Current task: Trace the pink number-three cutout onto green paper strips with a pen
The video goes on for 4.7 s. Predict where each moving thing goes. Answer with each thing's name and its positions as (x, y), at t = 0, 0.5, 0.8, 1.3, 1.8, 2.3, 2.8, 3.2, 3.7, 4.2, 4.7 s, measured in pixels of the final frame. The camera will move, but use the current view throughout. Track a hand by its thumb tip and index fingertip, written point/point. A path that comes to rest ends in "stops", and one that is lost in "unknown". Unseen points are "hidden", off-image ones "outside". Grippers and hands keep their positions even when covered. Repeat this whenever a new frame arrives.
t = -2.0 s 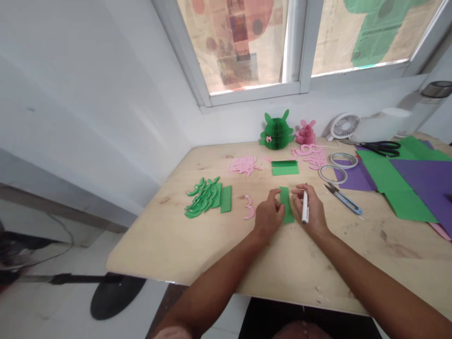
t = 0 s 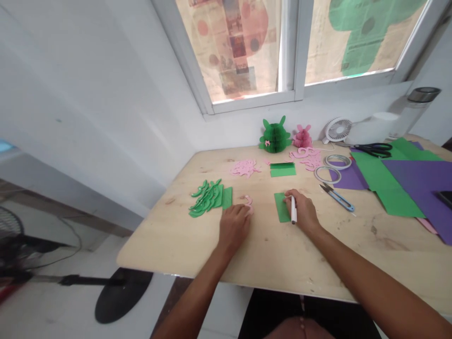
pink number-three cutout: (249, 203) (249, 203) (249, 203) (249, 203) (279, 205) (283, 205) (285, 205) (284, 206) (282, 205) stops
left hand: (247, 215)/(251, 212) (234, 214)/(235, 213) (243, 216)/(243, 221) (251, 211)/(250, 216) (277, 215)/(277, 218) (283, 218)/(282, 222) (283, 219)/(282, 222) (279, 214)/(281, 216) (274, 210)/(279, 200) (275, 214)/(278, 196) (276, 217)/(277, 198)
right hand: (289, 201)/(284, 197) (288, 201)/(284, 198) (288, 200)/(284, 198) (288, 201)/(284, 198) (288, 199)/(284, 197) (288, 200)/(284, 197) (285, 200)/(282, 197) (284, 205)/(281, 200) (283, 204)/(279, 199) (280, 204)/(276, 199) (280, 204)/(275, 198)

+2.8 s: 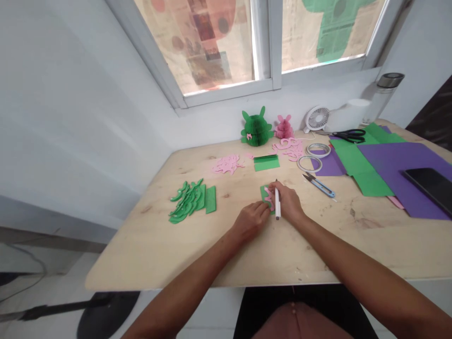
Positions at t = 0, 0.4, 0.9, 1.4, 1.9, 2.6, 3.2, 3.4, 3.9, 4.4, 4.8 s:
left hand: (269, 213)/(269, 216) (265, 208)/(267, 211) (260, 205)/(264, 194) (262, 209)/(263, 190) (262, 211)/(262, 192) (261, 212)/(262, 193) (261, 211)/(262, 192) stops

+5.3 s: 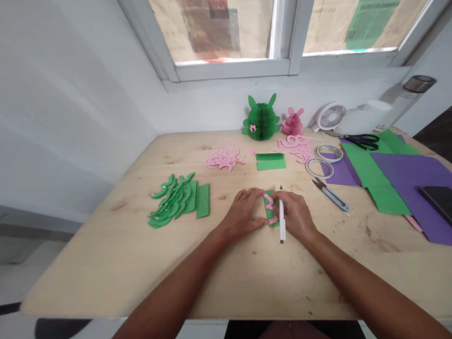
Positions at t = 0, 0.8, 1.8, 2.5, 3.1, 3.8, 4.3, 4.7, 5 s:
left hand: (265, 221)/(267, 196) (264, 222)/(267, 195) (263, 216)/(263, 190) (260, 213)/(265, 195) (258, 212)/(268, 205) (257, 214)/(269, 209) stops

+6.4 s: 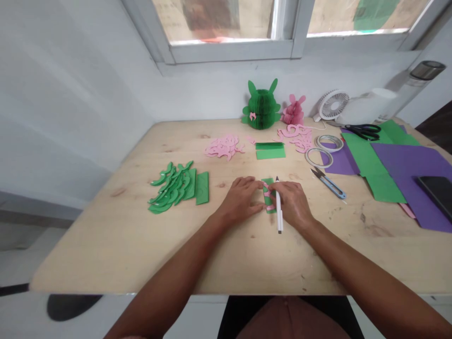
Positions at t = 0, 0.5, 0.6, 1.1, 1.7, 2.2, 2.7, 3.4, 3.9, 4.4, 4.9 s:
white pen: (279, 207) (279, 207) (280, 207) (279, 207) (278, 208) (277, 209) (277, 209) (280, 207) (295, 177) (288, 186) (286, 188)
right hand: (272, 195)/(267, 193) (273, 196)/(267, 192) (273, 196)/(266, 192) (273, 196)/(267, 192) (272, 196)/(267, 193) (271, 199)/(266, 193) (272, 200)/(267, 194) (271, 194)/(267, 190) (274, 166)/(266, 172) (269, 178)/(268, 175) (269, 178)/(267, 175)

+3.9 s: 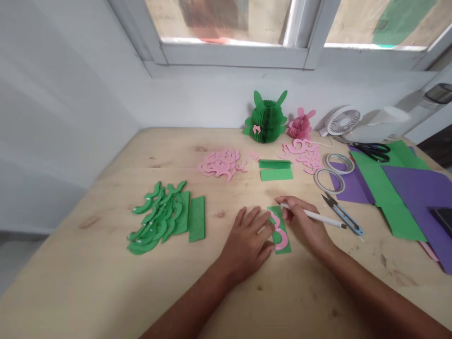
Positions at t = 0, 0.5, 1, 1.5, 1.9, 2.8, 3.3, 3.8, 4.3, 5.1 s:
white pen: (313, 216) (303, 224) (301, 225) (300, 225) (301, 225) (301, 223) (301, 223) (305, 206) (298, 208) (300, 212)
right hand: (288, 200)/(277, 203) (279, 210)/(277, 204) (280, 210)/(277, 205) (279, 211)/(277, 204) (280, 211)/(276, 204) (279, 209)/(276, 204) stops

